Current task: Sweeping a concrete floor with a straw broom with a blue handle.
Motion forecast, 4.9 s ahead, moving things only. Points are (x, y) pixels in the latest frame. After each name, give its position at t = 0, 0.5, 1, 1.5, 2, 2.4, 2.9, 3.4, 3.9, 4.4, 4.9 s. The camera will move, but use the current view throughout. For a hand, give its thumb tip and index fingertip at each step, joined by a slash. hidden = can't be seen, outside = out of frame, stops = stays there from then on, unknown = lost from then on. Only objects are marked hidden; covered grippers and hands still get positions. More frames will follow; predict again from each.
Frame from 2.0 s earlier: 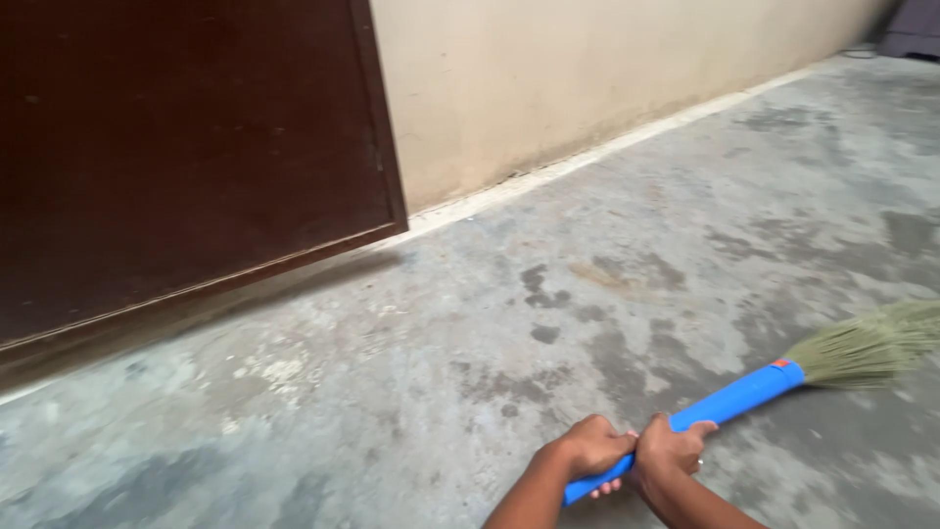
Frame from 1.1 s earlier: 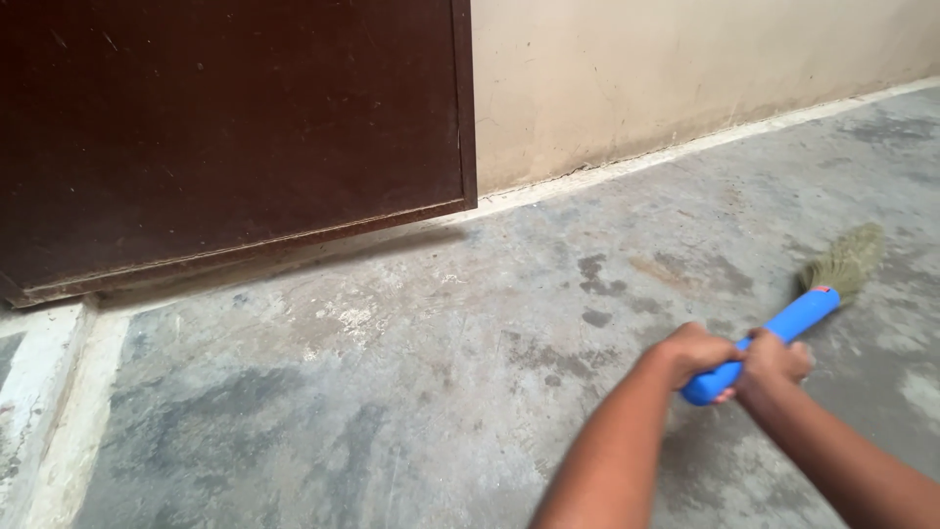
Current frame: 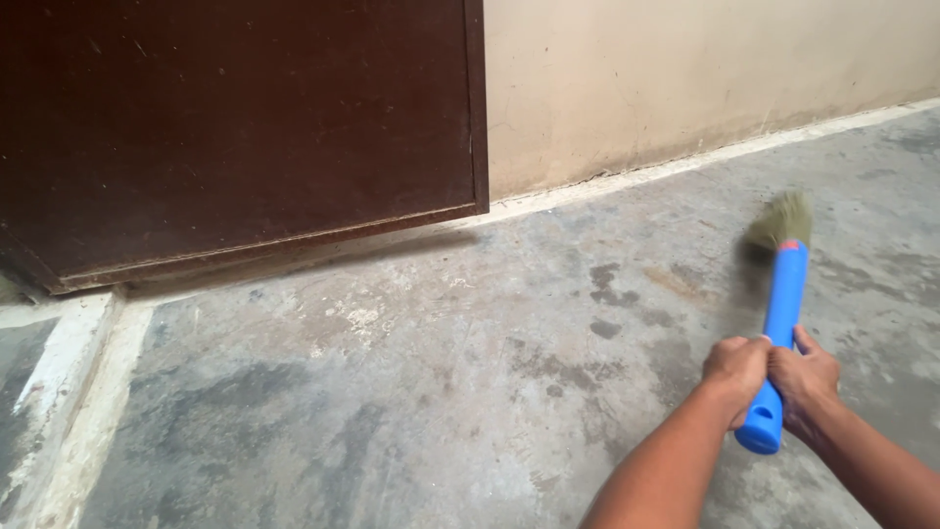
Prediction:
straw broom with blue handle: (790, 269) (702, 286) (711, 275) (804, 274) (774, 297) (799, 265) (898, 273) (828, 294) (825, 272) (903, 258) (824, 290)
left hand: (765, 339)/(765, 351) (777, 364)/(745, 347) (796, 350)/(760, 342) (897, 345)/(864, 340) (873, 377)/(854, 367) (938, 364)/(876, 350) outside (934, 379)/(920, 379) (891, 328)/(857, 348) (893, 358)/(869, 351) (798, 367)/(786, 359)
right hand: (766, 348)/(801, 323) (781, 386)/(772, 349) (811, 377)/(793, 342) (880, 360)/(856, 337) (875, 389)/(844, 368) outside/(911, 360) outside (923, 395)/(901, 369) (878, 333)/(854, 341) (875, 346)/(902, 337) (783, 358)/(814, 351)

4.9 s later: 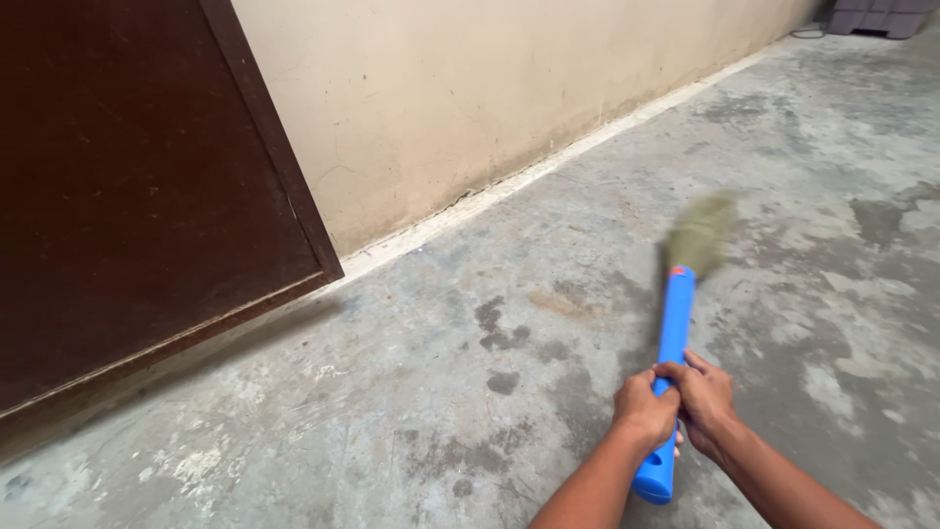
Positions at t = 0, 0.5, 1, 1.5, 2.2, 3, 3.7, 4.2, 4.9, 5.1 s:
straw broom with blue handle: (680, 291) (734, 293) (664, 273) (665, 268) (658, 256) (658, 273) (750, 309) (772, 292) (750, 283) (713, 279)
left hand: (677, 387)/(665, 374) (726, 391)/(726, 389) (685, 364)/(680, 367) (699, 362)/(691, 362) (716, 335)/(673, 316) (692, 358)/(675, 341) (700, 399)/(703, 399) (719, 380)/(725, 380) (718, 359)/(711, 357) (683, 369)/(688, 374)
right hand: (663, 371)/(688, 349) (712, 366)/(721, 348) (664, 348)/(669, 331) (694, 349)/(688, 388) (693, 320)/(701, 340) (662, 336)/(664, 331) (688, 374)/(709, 366) (714, 351)/(727, 338) (700, 330)/(709, 329) (670, 350)/(688, 339)

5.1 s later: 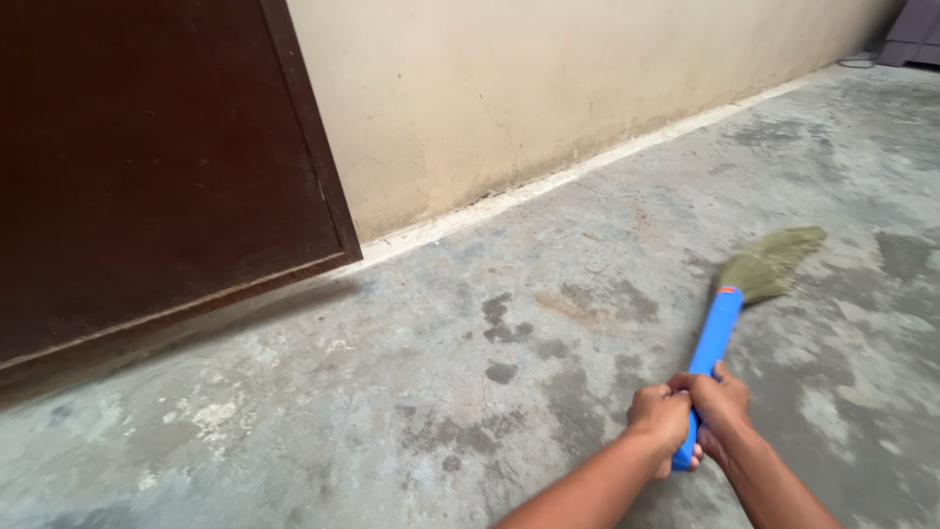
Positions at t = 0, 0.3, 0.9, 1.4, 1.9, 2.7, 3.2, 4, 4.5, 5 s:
straw broom with blue handle: (724, 309) (679, 266) (651, 266) (678, 288) (693, 277) (673, 289) (630, 287) (607, 270) (651, 302) (680, 302)
left hand: (688, 394)/(693, 400) (677, 372)/(678, 371) (662, 372)/(667, 372) (650, 378)/(650, 392) (688, 366)/(673, 370) (671, 359)/(668, 375) (634, 369)/(634, 387) (629, 353)/(625, 361) (649, 393)/(646, 404) (676, 380)/(669, 396)
right hand: (677, 375)/(696, 366) (664, 359)/(684, 330) (648, 366)/(666, 338) (646, 360)/(655, 356) (695, 351)/(689, 352) (662, 367)/(672, 351) (628, 373)/(631, 364) (620, 365)/(621, 345) (638, 391)/(643, 384) (656, 392)/(663, 372)

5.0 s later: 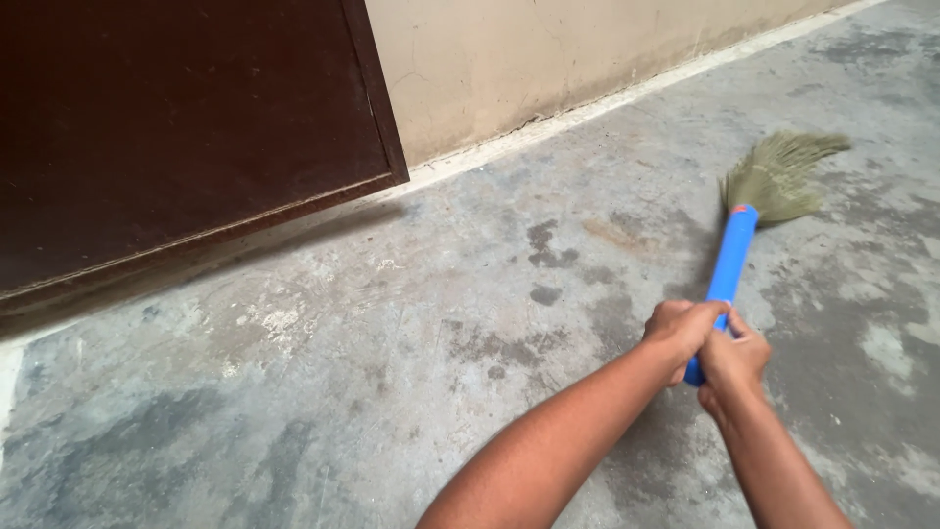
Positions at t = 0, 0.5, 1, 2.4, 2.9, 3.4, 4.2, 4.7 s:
straw broom with blue handle: (740, 226) (715, 196) (704, 191) (756, 226) (685, 185) (695, 221) (696, 196) (704, 216)
left hand: (725, 306)/(714, 323) (707, 291)/(701, 320) (697, 289)/(686, 314) (716, 294)/(705, 313) (682, 277)/(677, 297) (681, 309)/(680, 325) (690, 284)/(688, 304) (691, 290)/(674, 299)
right hand: (700, 319)/(709, 301) (687, 318)/(704, 294) (678, 327)/(698, 296) (688, 322)/(713, 307) (666, 329)/(692, 297) (660, 335)/(683, 323) (667, 346)/(700, 315) (695, 296)/(695, 292)

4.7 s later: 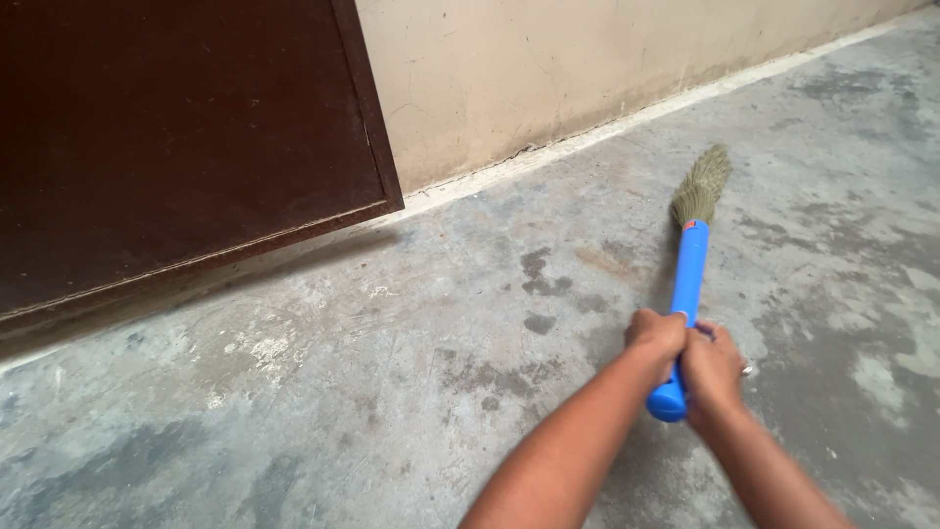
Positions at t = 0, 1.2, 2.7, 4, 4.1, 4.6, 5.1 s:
straw broom with blue handle: (693, 242) (733, 250) (883, 242) outside outside outside outside
left hand: (682, 317)/(666, 326) (743, 340)/(740, 355) (891, 343)/(901, 382) outside outside outside outside
right hand: (688, 324)/(688, 319) (739, 352)/(736, 350) (862, 340)/(905, 312) outside outside outside outside

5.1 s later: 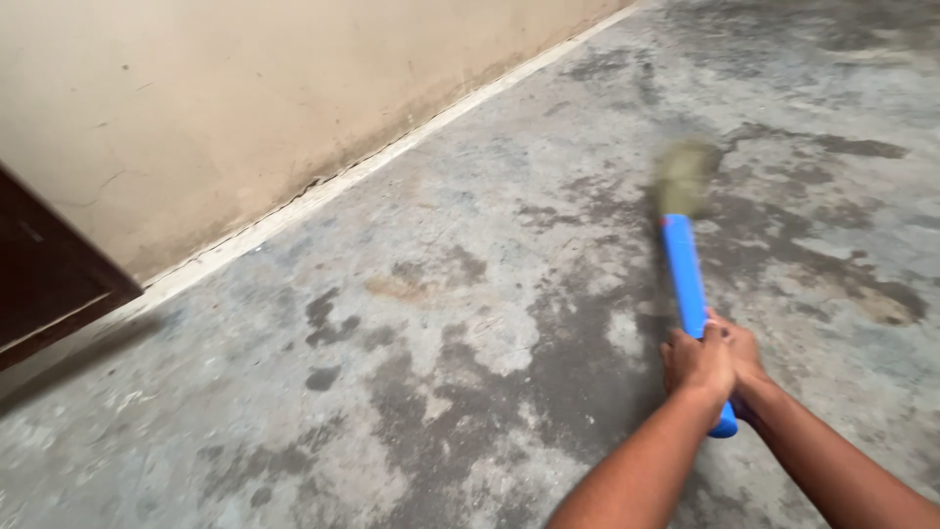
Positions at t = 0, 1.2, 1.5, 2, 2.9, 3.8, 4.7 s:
straw broom with blue handle: (679, 237) (687, 217) (784, 168) (765, 224) (745, 182) (770, 170) (834, 202)
left hand: (712, 323)/(690, 338) (725, 331)/(712, 331) (814, 312)/(797, 301) (802, 345)/(786, 335) (809, 309)/(796, 295) (797, 297)/(776, 289) (844, 303)/(808, 293)
right hand: (701, 330)/(695, 315) (716, 371)/(739, 330) (822, 366)/(824, 308) (781, 372)/(802, 337) (798, 330)/(811, 293) (794, 305)/(813, 270) (843, 325)/(855, 293)

